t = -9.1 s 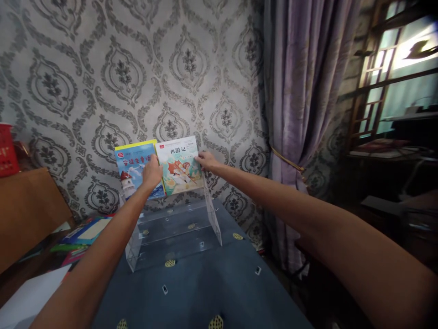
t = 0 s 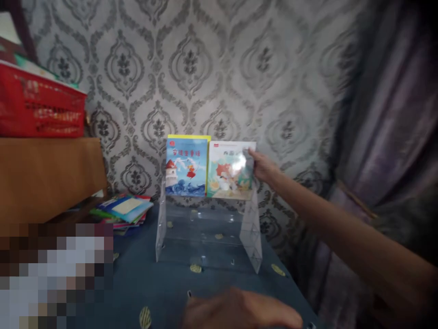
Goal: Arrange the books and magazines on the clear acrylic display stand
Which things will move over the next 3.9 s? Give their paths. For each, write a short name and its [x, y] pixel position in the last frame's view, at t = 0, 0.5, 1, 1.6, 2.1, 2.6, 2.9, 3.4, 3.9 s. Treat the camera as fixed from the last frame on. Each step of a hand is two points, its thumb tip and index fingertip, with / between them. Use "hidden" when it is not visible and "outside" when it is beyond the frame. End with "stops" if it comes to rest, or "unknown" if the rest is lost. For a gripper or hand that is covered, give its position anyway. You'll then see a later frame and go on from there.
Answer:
white Journey to the West picture book: [231, 170] [231, 160] [238, 141] [191, 165] [184, 169] [181, 170] [181, 169] [186, 177] [185, 184]
right hand: [243, 148]/[243, 153] [246, 138]/[246, 143] [260, 120]/[250, 127] [213, 144]/[207, 149] [202, 151]/[198, 153] [202, 148]/[197, 151] [201, 149]/[197, 150] [202, 158]/[200, 159] [201, 165]/[200, 167]

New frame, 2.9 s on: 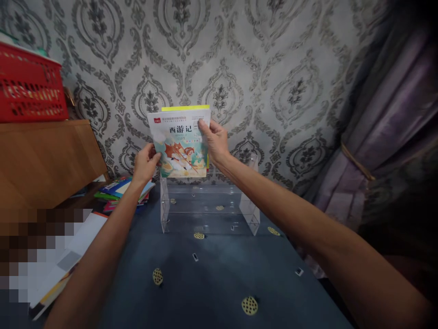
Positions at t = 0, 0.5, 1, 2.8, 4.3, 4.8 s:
white Journey to the West picture book: [181, 144] [187, 154] [186, 161] [184, 165] stops
left hand: [161, 154]/[163, 149] [167, 161]/[168, 158] [165, 167]/[166, 166] [161, 159]/[159, 169] [127, 178]/[128, 178] [129, 201]/[137, 193]
right hand: [201, 119]/[196, 122] [203, 131]/[200, 133] [202, 139]/[201, 141] unknown

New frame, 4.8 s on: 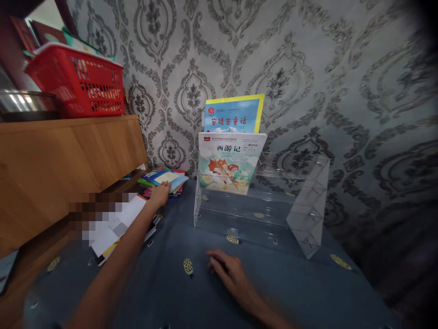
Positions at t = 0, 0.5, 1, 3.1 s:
blue carp picture book: [167, 179] [168, 182] [160, 197] [210, 320]
left hand: [166, 191]/[172, 184] [166, 193]/[171, 190] [153, 203]/[161, 199] unknown
right hand: [210, 260]/[203, 257] [211, 260]/[203, 260] [210, 258]/[204, 257] [234, 309]/[229, 296]

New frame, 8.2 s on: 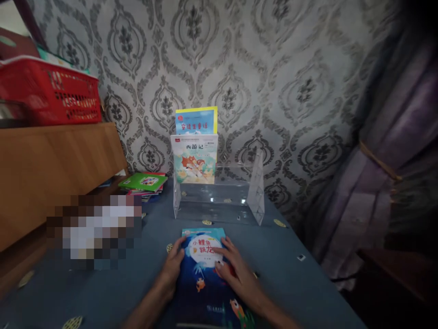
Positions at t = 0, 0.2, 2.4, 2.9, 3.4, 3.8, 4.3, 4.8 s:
right hand: [215, 264]/[211, 251] [213, 265]/[209, 251] [218, 277]/[212, 257] [217, 298]/[208, 270] [216, 298]/[210, 270] [217, 268]/[223, 240] [222, 257]/[217, 254] [223, 256]/[220, 254]

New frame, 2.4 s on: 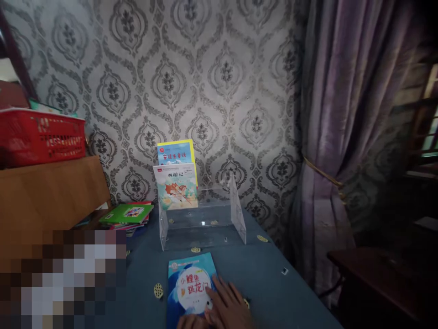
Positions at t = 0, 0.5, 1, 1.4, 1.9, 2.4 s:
blue carp picture book: [194, 294] [194, 294] [191, 314] [191, 303] [190, 298] [193, 298]
right hand: [210, 312]/[202, 290] outside/[199, 305] outside/[200, 305] [205, 299]/[210, 266] [208, 284]/[204, 283] [209, 283]/[207, 282]

